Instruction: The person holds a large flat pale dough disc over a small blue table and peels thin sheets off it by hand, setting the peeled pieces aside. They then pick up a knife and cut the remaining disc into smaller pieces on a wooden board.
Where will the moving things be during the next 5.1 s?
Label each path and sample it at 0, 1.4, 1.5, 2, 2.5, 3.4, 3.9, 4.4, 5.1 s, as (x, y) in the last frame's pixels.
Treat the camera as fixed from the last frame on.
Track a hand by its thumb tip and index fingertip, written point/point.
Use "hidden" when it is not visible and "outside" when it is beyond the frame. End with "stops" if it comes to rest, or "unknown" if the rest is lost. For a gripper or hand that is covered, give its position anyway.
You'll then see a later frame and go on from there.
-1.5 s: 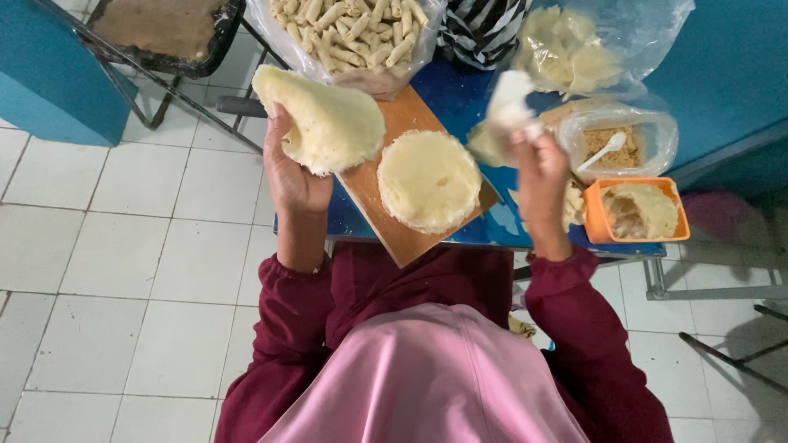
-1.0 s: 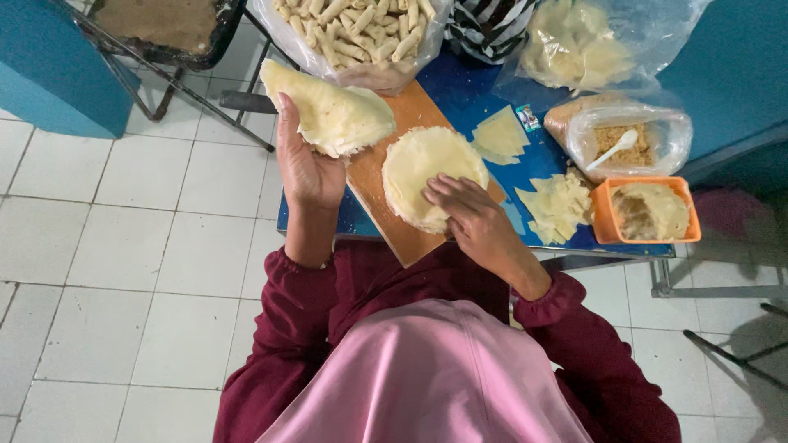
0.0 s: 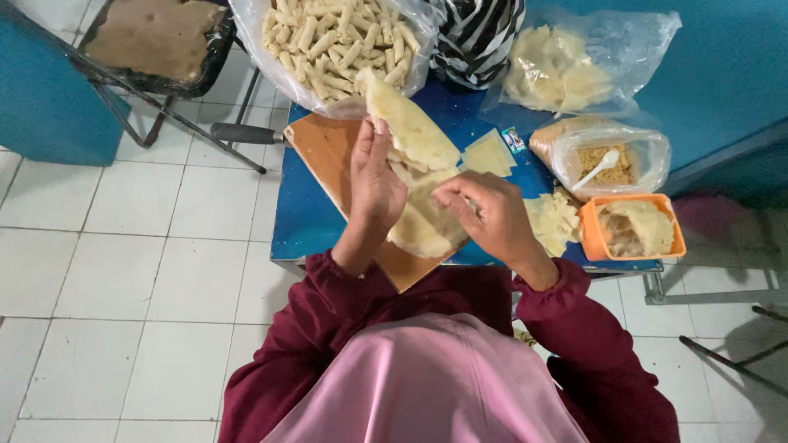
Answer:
large pale dough disc: (409, 123) (429, 141) (421, 140) (315, 118) (358, 126) (448, 137) (463, 132) (437, 143) (397, 151)
thin pale dough sheet: hidden (482, 145) (486, 153) (492, 144) (426, 202) (433, 229) stops
left hand: (380, 127)/(389, 107) (397, 133)/(413, 122) (379, 122)/(393, 126) (255, 126)/(271, 95) (312, 131)/(325, 115) (438, 161)/(445, 164) (462, 183)/(457, 180) (432, 155)/(432, 155) (355, 150)/(358, 142)
right hand: (438, 197)/(434, 184) (502, 136)/(488, 127) (514, 136)/(497, 125) (507, 146)/(492, 143) (417, 244)/(407, 212) (455, 165)/(462, 160) (470, 158)/(471, 159) (494, 153)/(486, 153) (528, 155)/(515, 143)

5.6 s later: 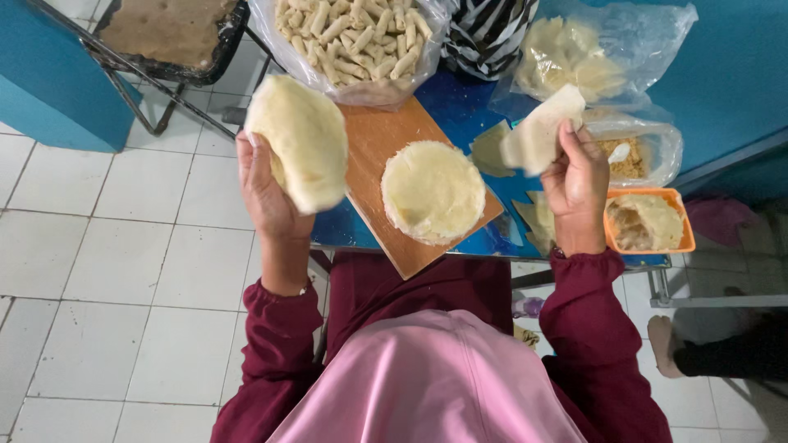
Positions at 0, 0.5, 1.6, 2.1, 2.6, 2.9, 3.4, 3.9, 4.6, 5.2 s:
large pale dough disc: (299, 139) (301, 135) (430, 124) (429, 135) (433, 139) (441, 150) (449, 143) (446, 150) (414, 133) (313, 110)
thin pale dough sheet: (542, 129) (429, 191) (446, 209) stops
thin pale dough sheet: hidden hidden hidden hidden hidden hidden hidden (482, 154) (484, 153) (518, 123)
left hand: (256, 133)/(265, 116) (256, 132)/(264, 121) (400, 120)/(395, 100) (439, 140)/(433, 132) (443, 147)/(437, 142) (433, 151)/(428, 148) (452, 149)/(444, 142) (438, 144)/(434, 140) (366, 120)/(377, 99) (261, 103)/(266, 94)
right hand: (565, 120)/(556, 113) (456, 215)/(436, 204) (459, 144)/(482, 145) (446, 144)/(457, 141) (446, 153)/(458, 149) (474, 142)/(483, 145) (461, 165)/(465, 167) (486, 143)/(476, 134) (506, 140)/(484, 132) (523, 148)/(512, 140)

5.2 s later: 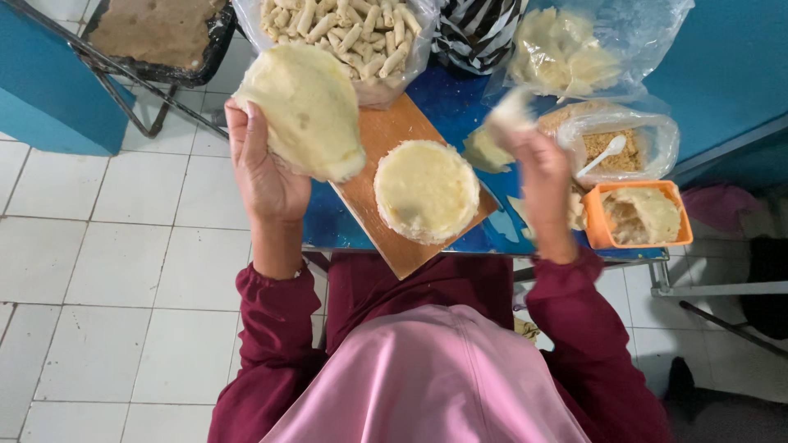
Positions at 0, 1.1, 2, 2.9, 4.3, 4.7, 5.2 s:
large pale dough disc: (303, 111) (451, 154) (398, 152) (275, 143) (453, 151) (450, 159) (441, 157)
thin pale dough sheet: (507, 121) (419, 216) (419, 216) (419, 216) hidden hidden hidden
thin pale dough sheet: hidden hidden (465, 154) (437, 157) (436, 220) stops
left hand: (249, 105)/(253, 95) (444, 155)/(443, 151) (363, 128)/(379, 110) (230, 117)/(250, 98) (455, 157)/(445, 144) (460, 168)/(449, 152) (450, 162)/(440, 158)
right hand: (518, 143)/(506, 135) (447, 172)/(459, 163) (501, 165)/(490, 155) (453, 193)/(434, 177) (465, 149)/(464, 142) (469, 150)/(466, 150) (454, 160)/(454, 166)

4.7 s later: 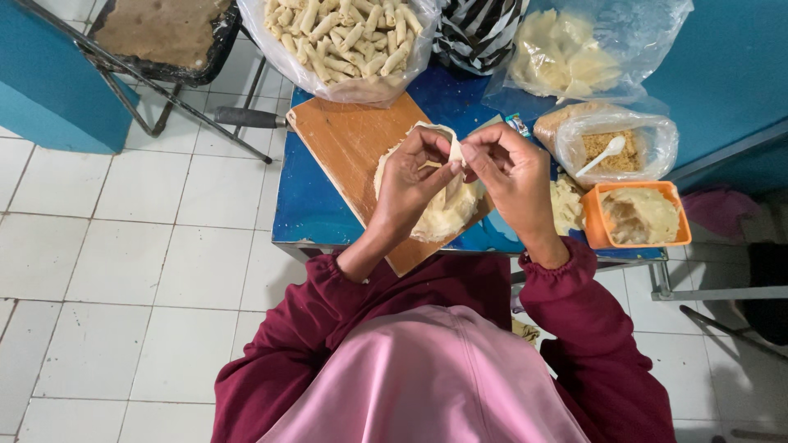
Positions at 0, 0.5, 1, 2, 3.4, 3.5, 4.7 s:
large pale dough disc: (451, 158) (440, 157) (437, 150) (424, 144) (384, 142) (408, 153) (427, 171)
thin pale dough sheet: hidden hidden hidden (460, 143) (431, 202) (431, 202) hidden
left hand: (460, 167)/(450, 151) (450, 160)/(441, 157) (437, 152)/(434, 151) (404, 116)/(409, 93) (370, 118)/(375, 113) (396, 124)/(404, 124) (405, 160)/(396, 147)
right hand: (469, 148)/(466, 149) (454, 159)/(454, 165) (506, 123)/(470, 120) (487, 128)/(464, 121) (458, 202)/(447, 163) (481, 180)/(461, 145) (464, 162)/(472, 150)

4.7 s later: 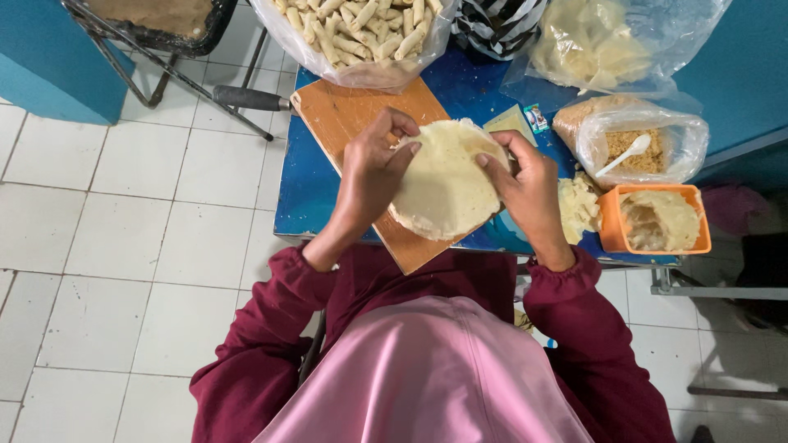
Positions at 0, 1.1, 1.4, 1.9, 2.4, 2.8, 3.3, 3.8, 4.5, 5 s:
knife with dark handle: (260, 100) (260, 100) (260, 100) (241, 104) (216, 118) (127, 103) (424, 100) (447, 178) (472, 206) (475, 212)
left hand: (415, 151)/(406, 137) (477, 221)/(473, 175) (455, 239)/(460, 201) (454, 227)/(465, 194) (473, 222)/(489, 180) (481, 220)/(495, 177) (479, 222)/(481, 176) (448, 246)/(452, 206) (404, 154)/(417, 131) (427, 213)/(447, 170)
right hand: (478, 155)/(486, 142) (365, 151)/(342, 128) (256, 114)/(219, 75) (254, 98)/(243, 87) (216, 102)/(203, 92) (112, 84)/(94, 60) (467, 98)/(455, 80) (469, 205)/(462, 171) (498, 240)/(504, 214) (492, 246)/(505, 228)

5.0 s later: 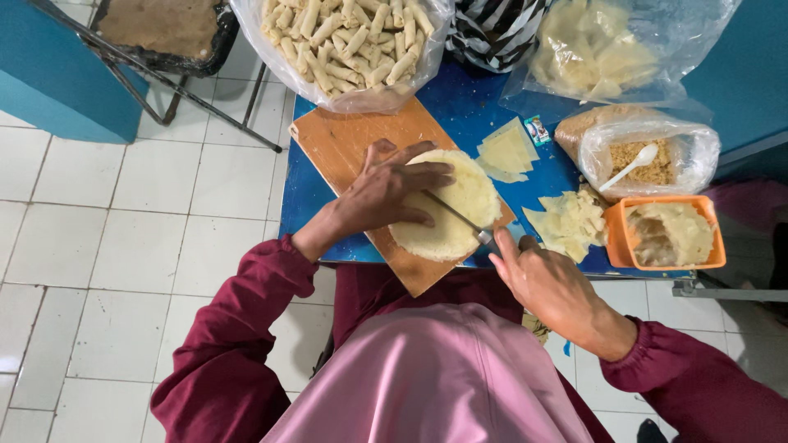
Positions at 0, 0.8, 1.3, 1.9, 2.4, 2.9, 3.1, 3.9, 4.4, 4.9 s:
knife with dark handle: (475, 229) (482, 224) (466, 215) (480, 222) (473, 223) (468, 221) (484, 233) (486, 238) (478, 232) (463, 218)
left hand: (429, 228)/(448, 185) (429, 228)/(448, 180) (427, 227)/(447, 179) (427, 224)/(448, 170) (422, 223)/(442, 191) (421, 223)/(442, 189) (424, 219)/(441, 184) (421, 224)/(444, 187) (415, 219)/(439, 183) (412, 219)/(436, 186)
right hand: (496, 261)/(508, 242) (500, 256)/(512, 239) (484, 239)/(498, 220) (513, 269)/(491, 217) (506, 267)/(484, 211) (482, 244)/(494, 235) (507, 263)/(521, 250) (510, 267)/(520, 261) (499, 259)/(506, 246) (478, 243)/(484, 232)

